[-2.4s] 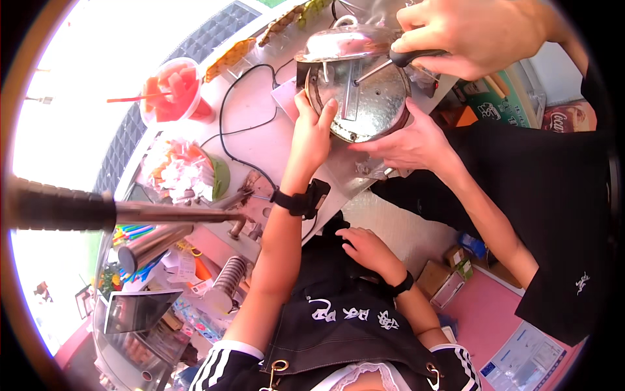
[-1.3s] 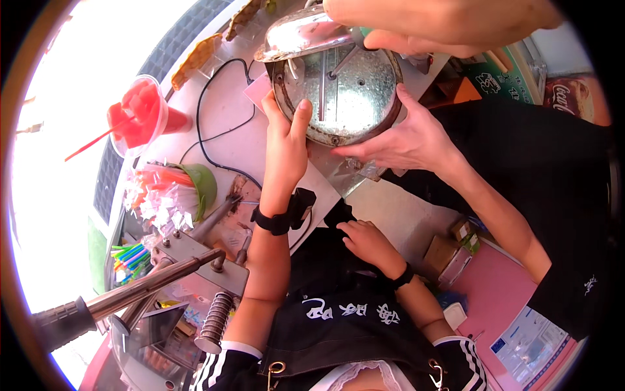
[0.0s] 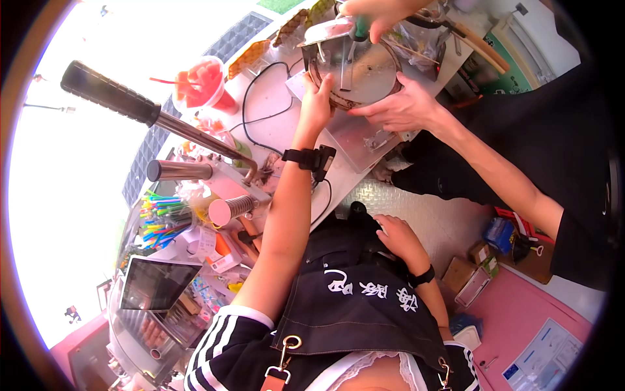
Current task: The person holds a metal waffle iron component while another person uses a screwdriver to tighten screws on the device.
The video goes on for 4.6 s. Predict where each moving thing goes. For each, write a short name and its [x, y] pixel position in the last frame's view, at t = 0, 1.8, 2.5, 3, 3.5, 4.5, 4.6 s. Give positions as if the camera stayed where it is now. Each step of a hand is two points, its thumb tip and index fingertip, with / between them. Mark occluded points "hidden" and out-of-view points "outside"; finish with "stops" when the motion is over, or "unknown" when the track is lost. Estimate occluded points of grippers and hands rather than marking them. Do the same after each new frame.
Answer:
right hand: [378, 230]/[376, 216] [392, 54]/[387, 47] [388, 58]/[386, 49] [383, 57]/[385, 52] [384, 51]/[386, 45] [368, 74]/[377, 64] [359, 81]/[370, 70]

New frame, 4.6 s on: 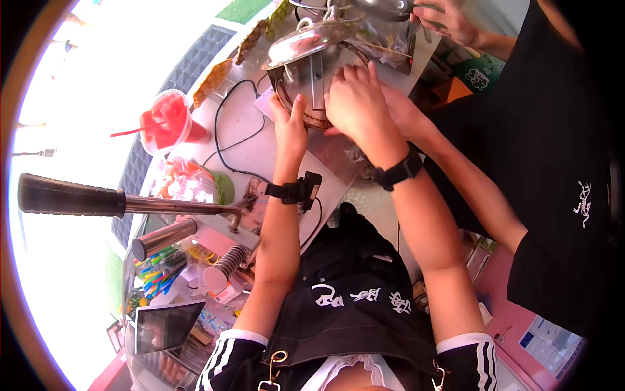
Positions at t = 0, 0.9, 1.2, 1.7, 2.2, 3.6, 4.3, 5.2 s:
left hand: [298, 94]/[288, 91] [300, 97]/[286, 88] [298, 95]/[283, 87] [308, 84]/[300, 81] [301, 82]/[293, 82] [305, 81]/[298, 79] [301, 78]/[300, 83] [302, 78]/[299, 78]
right hand: [332, 92]/[342, 77] [310, 103]/[333, 87] [307, 104]/[330, 86] [332, 101]/[331, 87] [305, 241]/[294, 235] [322, 154]/[317, 123] stops

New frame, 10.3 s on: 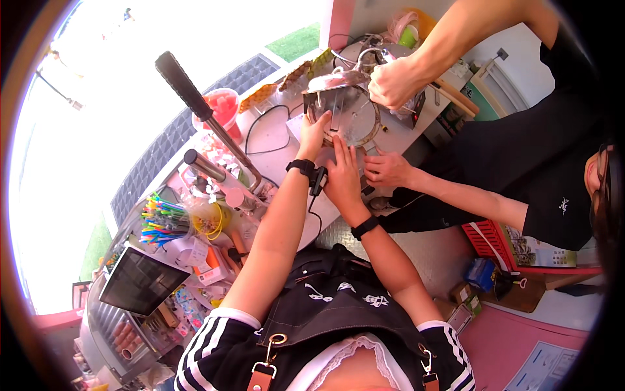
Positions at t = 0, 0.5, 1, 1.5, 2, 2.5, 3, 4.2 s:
round metal waffle iron component: [342, 109] [342, 110] [345, 111] [344, 110] [337, 108] [320, 98] [317, 94] [342, 111]
left hand: [328, 108]/[319, 111] [327, 109]/[319, 111] [330, 111]/[324, 113] [330, 112]/[324, 113] [320, 110]/[306, 108] [306, 99]/[304, 100] [301, 97]/[298, 104] [328, 108]/[322, 108]
right hand: [327, 170]/[329, 159] [327, 170]/[329, 157] [329, 171]/[331, 161] [329, 171]/[331, 163] [325, 171]/[324, 155] [281, 214]/[279, 206] [266, 222]/[265, 216] [333, 227]/[324, 213]

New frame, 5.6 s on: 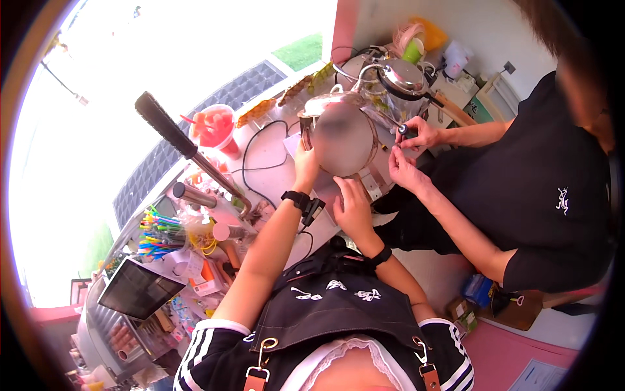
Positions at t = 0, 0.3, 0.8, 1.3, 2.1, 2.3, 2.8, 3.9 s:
round metal waffle iron component: [339, 135] [337, 136] [338, 133] [338, 135] [325, 134] [342, 134] [339, 135] [334, 133]
right hand: [337, 196]/[338, 172] [332, 190]/[330, 167] [331, 195]/[332, 167] [330, 198]/[330, 169] [324, 201]/[323, 173] [330, 200]/[328, 179] [328, 202]/[337, 170] [329, 198]/[330, 171]

